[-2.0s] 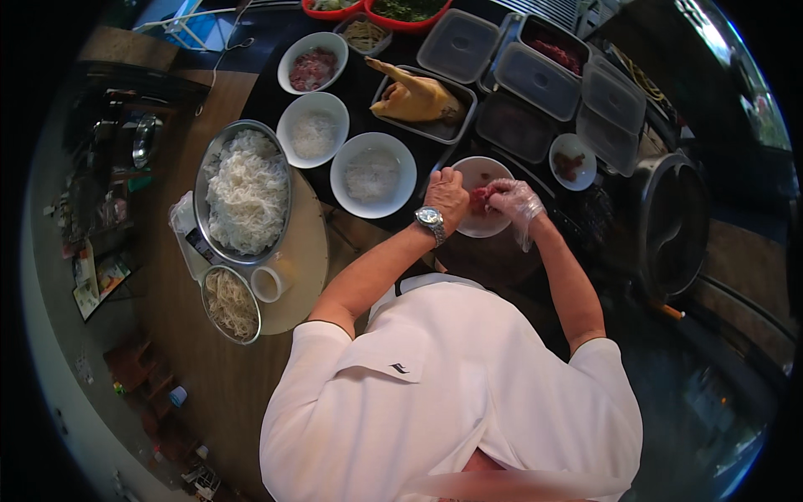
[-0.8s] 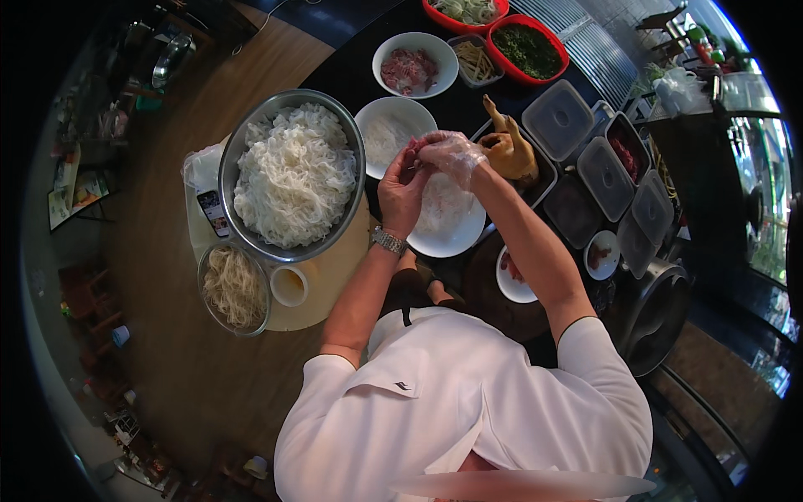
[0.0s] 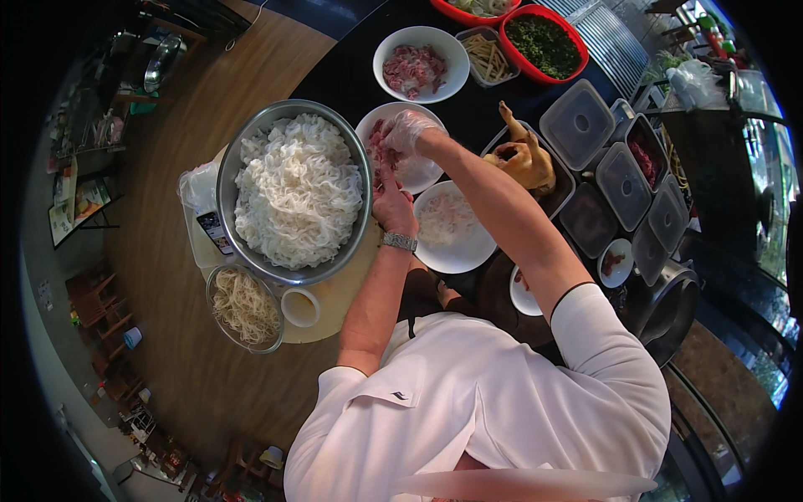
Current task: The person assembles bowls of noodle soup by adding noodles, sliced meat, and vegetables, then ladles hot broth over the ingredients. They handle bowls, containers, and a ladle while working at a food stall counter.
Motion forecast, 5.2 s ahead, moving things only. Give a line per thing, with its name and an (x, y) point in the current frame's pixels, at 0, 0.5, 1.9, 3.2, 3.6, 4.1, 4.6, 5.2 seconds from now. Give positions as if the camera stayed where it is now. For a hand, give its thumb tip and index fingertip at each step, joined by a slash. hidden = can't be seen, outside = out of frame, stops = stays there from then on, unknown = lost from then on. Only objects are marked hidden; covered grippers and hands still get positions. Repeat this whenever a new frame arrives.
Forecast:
left hand: (382, 167)/(388, 176) (390, 174)/(388, 172) (392, 160)/(383, 148) (391, 145)/(389, 132) (389, 119)/(389, 112) (381, 105)/(382, 96) (394, 107)/(392, 104) (386, 144)/(383, 139)
right hand: (390, 145)/(383, 140) (382, 132)/(379, 124) (409, 49)/(409, 42) (527, 261)/(525, 259) (394, 147)/(390, 132) (384, 153)/(382, 141) (404, 131)/(399, 127) (514, 266)/(510, 257)

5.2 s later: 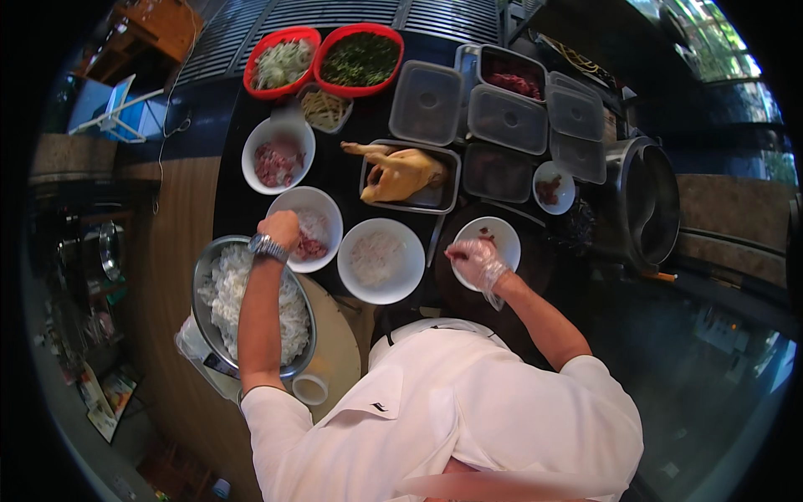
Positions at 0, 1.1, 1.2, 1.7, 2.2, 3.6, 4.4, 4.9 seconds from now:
translucent plastic lid: (576, 110) (555, 115) (558, 110) (490, 73) (506, 66) stops
left hand: (295, 231)/(292, 228) (536, 115)/(529, 108) (534, 107)/(529, 103) (457, 65)/(452, 62) (510, 103)/(498, 100) (477, 129)/(455, 114) (506, 234)/(505, 214) (512, 242)/(511, 221)
right hand: (451, 259)/(445, 253) (581, 122)/(579, 127) (581, 127)/(581, 125) (585, 116)/(585, 124) (587, 143)/(589, 149) (569, 160)/(561, 144) (566, 151)/(561, 144) (565, 149)/(562, 142)

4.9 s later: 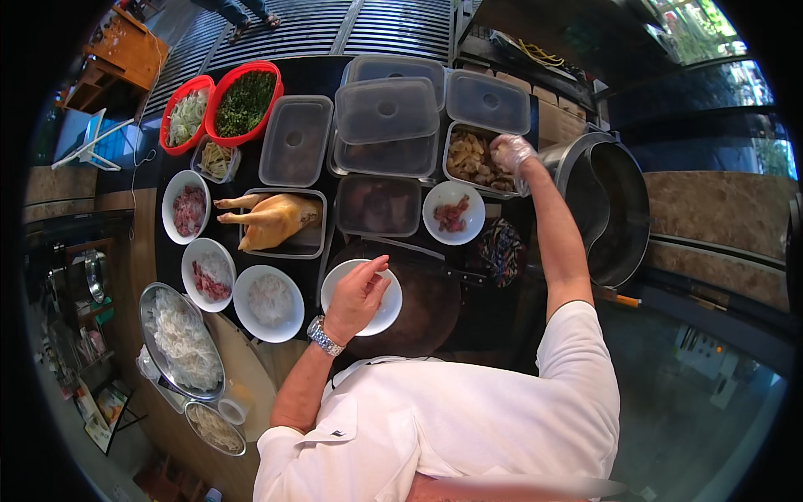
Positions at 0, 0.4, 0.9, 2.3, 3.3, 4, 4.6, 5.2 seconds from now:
handful of yellowish cooked meat pieces: (499, 153) (506, 164) (242, 256) (221, 259) (222, 259) stops
left hand: (387, 284)/(387, 261) (406, 292)/(407, 267) (268, 268)/(223, 256) (245, 272)/(238, 269) (244, 283)/(242, 284) (232, 249)/(232, 249) (214, 249)/(212, 248) (215, 268)/(213, 266)
right hand: (491, 158)/(488, 150) (500, 149)/(499, 151) (226, 255)/(229, 244) (224, 256)/(223, 248) (285, 297)/(290, 293) (305, 323)/(310, 317) (302, 316)/(308, 311) (257, 281)/(259, 276)

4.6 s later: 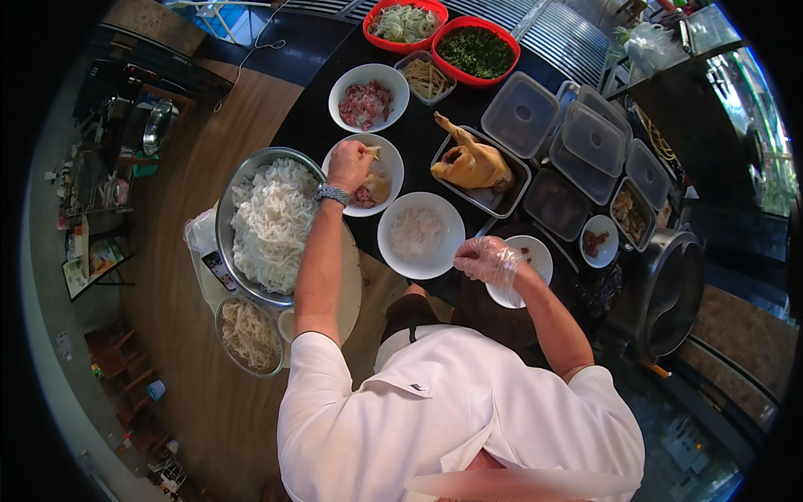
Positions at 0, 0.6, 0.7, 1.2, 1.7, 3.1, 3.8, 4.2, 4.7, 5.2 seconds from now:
handful of chopped green herbs: hidden hidden hidden hidden hidden hidden (467, 53) (484, 58) (374, 86) (363, 98)
left hand: (368, 155)/(365, 153) (361, 174)/(359, 171) (371, 193)/(366, 189) (384, 199)/(374, 175) (385, 191)/(381, 183) (450, 297)/(461, 271) (372, 403)/(372, 399) (378, 392)/(381, 386) (384, 381)/(381, 376) (396, 391)/(390, 375)
right hand: (458, 263)/(458, 261) (421, 209)/(419, 205) (403, 192)/(400, 186) (393, 182)/(396, 180) (382, 168)/(389, 168) (627, 209)/(626, 209) (468, 63)/(468, 43) (483, 68)/(484, 54) (372, 93)/(378, 86) (369, 159)/(366, 154)

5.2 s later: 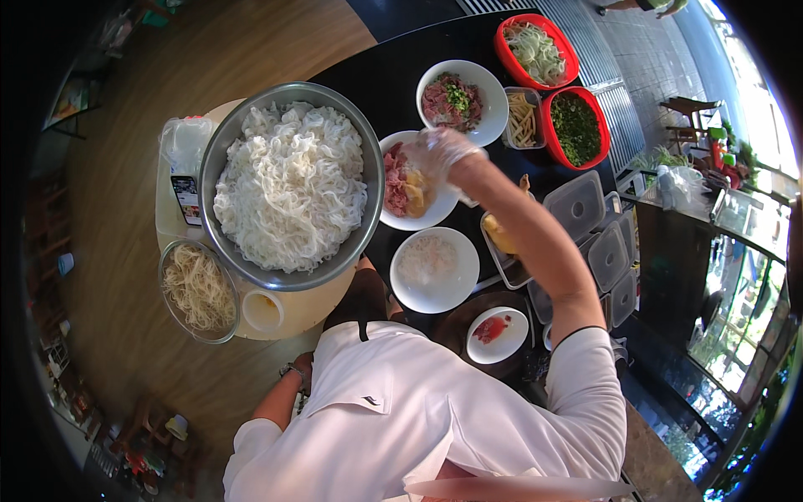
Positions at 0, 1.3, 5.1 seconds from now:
handful of sliced white onion: hidden (557, 69) (412, 186)
right hand: (421, 161)/(418, 151) (556, 66)/(557, 62) (487, 329)/(488, 323)

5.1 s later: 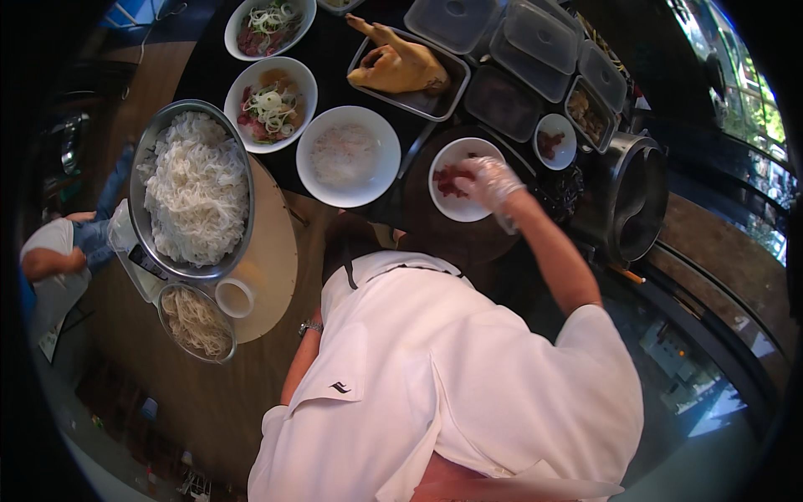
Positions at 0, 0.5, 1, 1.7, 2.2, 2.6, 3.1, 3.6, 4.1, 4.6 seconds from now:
small clump of raw beef scraps: (449, 181) (442, 168) (448, 195) (330, 161) stops
reddish-brown meat slices: (550, 143) (550, 143) (550, 143) (550, 143) (550, 143) (539, 140) (535, 139) (542, 138) (423, 157) (322, 162)
right hand: (459, 183)/(460, 176) (436, 190)/(443, 177) (428, 207)/(440, 188) (330, 138)/(334, 151) (559, 142)/(556, 136) (541, 145)/(537, 138) (541, 143)/(535, 137) (545, 139)/(544, 131) (427, 161)/(412, 147) (334, 150)/(326, 147)

